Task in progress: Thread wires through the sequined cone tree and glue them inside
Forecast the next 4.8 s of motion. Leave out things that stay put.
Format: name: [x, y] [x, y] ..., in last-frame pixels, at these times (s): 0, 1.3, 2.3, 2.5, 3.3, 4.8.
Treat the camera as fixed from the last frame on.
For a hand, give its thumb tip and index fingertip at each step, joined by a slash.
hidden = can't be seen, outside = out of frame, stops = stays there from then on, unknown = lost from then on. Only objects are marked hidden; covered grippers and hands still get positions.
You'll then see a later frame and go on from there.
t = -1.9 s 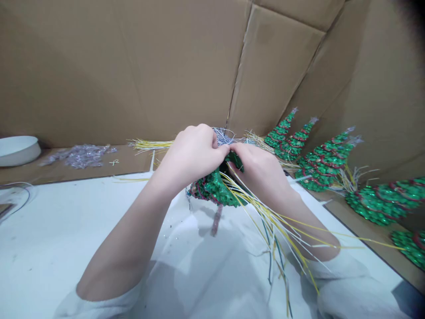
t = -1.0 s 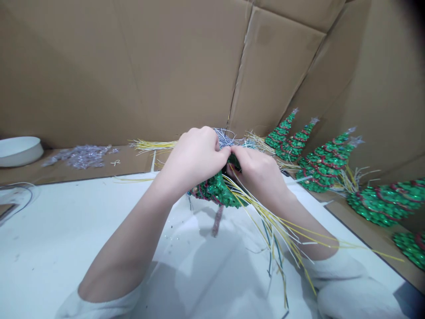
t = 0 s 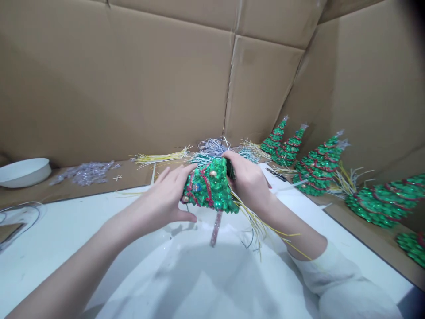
green sequined cone tree with trailing wires: [209, 186] [198, 205] [193, 207] [194, 208] [196, 210] [197, 210]
left hand: [196, 215]/[200, 166] [190, 225]/[183, 189] [191, 228]/[184, 197] [190, 230]/[182, 198] [192, 231]/[185, 200] [193, 232]/[187, 202]
right hand: [227, 168]/[220, 158] [213, 182]/[208, 178] [207, 187]/[199, 179] [208, 186]/[199, 178] [210, 187]/[206, 181] [209, 187]/[208, 184]

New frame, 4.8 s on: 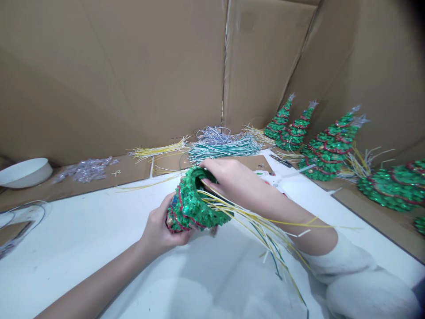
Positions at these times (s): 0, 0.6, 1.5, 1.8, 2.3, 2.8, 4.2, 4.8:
green sequined cone tree with trailing wires: [194, 203] [194, 203] [192, 204] [192, 204] [191, 201] [192, 205] [189, 206] [175, 223]
left hand: [191, 224]/[183, 195] [190, 224]/[184, 194] [189, 224]/[181, 197] [189, 224]/[181, 195] [190, 224]/[184, 198] [191, 225]/[184, 197] [188, 225]/[172, 192] [159, 226]/[161, 217]
right hand: [205, 179]/[204, 176] [208, 176]/[206, 177] [208, 177]/[205, 177] [205, 177]/[204, 176] [203, 179]/[195, 172] [204, 179]/[204, 178] [202, 179]/[197, 178] [196, 227]/[190, 217]

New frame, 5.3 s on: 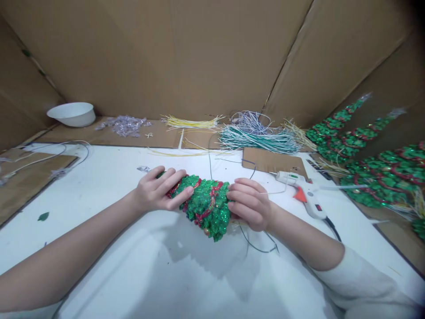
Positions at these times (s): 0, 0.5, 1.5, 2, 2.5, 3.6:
green sequined cone tree with trailing wires: [203, 202] [201, 200] [205, 203] [203, 207] [211, 194] [238, 160]
left hand: [182, 189]/[190, 194] [181, 184]/[183, 188] [182, 191]/[189, 204] unknown
right hand: [234, 212]/[228, 213] [226, 207]/[223, 212] [230, 188]/[221, 186] [236, 166]/[217, 187] [226, 179]/[207, 187] [250, 157]/[232, 157]

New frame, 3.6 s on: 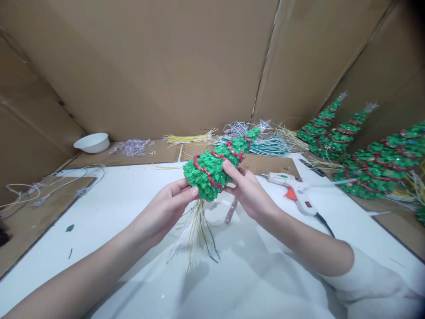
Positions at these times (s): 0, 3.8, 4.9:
green sequined cone tree with trailing wires: [216, 166] [116, 202] [123, 205]
left hand: [202, 189]/[212, 178] [98, 228]/[102, 219] [101, 221]/[110, 207]
right hand: [224, 162]/[215, 164] [211, 156]/[211, 154] [199, 159]/[201, 157]

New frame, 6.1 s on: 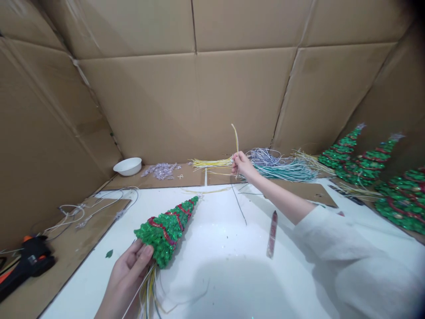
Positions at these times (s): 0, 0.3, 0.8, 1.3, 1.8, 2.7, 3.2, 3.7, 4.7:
yellow and white wire pair: [237, 149] [231, 153] [238, 149] [234, 174] [232, 178] [213, 148] [220, 140] [218, 140] [216, 146]
right hand: [230, 156]/[229, 158] [228, 160]/[228, 161] [238, 155]/[234, 158] [229, 165]/[228, 167] [235, 194]/[237, 188] [232, 153]/[222, 148] [226, 138]/[225, 138] [219, 138]/[222, 142] [221, 140]/[218, 142]

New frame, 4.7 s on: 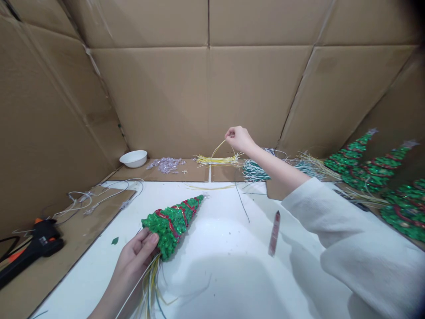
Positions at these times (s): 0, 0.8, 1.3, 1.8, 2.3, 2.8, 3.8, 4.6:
green sequined cone tree with trailing wires: [171, 224] [172, 224] [172, 224] [172, 225] [171, 226] [172, 225] [176, 223] [178, 218]
yellow and white wire pair: [223, 143] hidden hidden hidden hidden [229, 176] [235, 170] [226, 192]
left hand: [161, 231]/[163, 220] [160, 231]/[164, 220] [160, 232]/[163, 220] [161, 231]/[163, 218] [160, 231]/[163, 219] [159, 231]/[166, 222] [165, 224]/[173, 223] [166, 222]/[166, 219]
right hand: [228, 138]/[225, 139] [215, 162]/[216, 161] [213, 162]/[215, 160] [212, 164]/[213, 164] [214, 161]/[217, 161] [213, 163]/[215, 162] [233, 162]/[232, 165] unknown

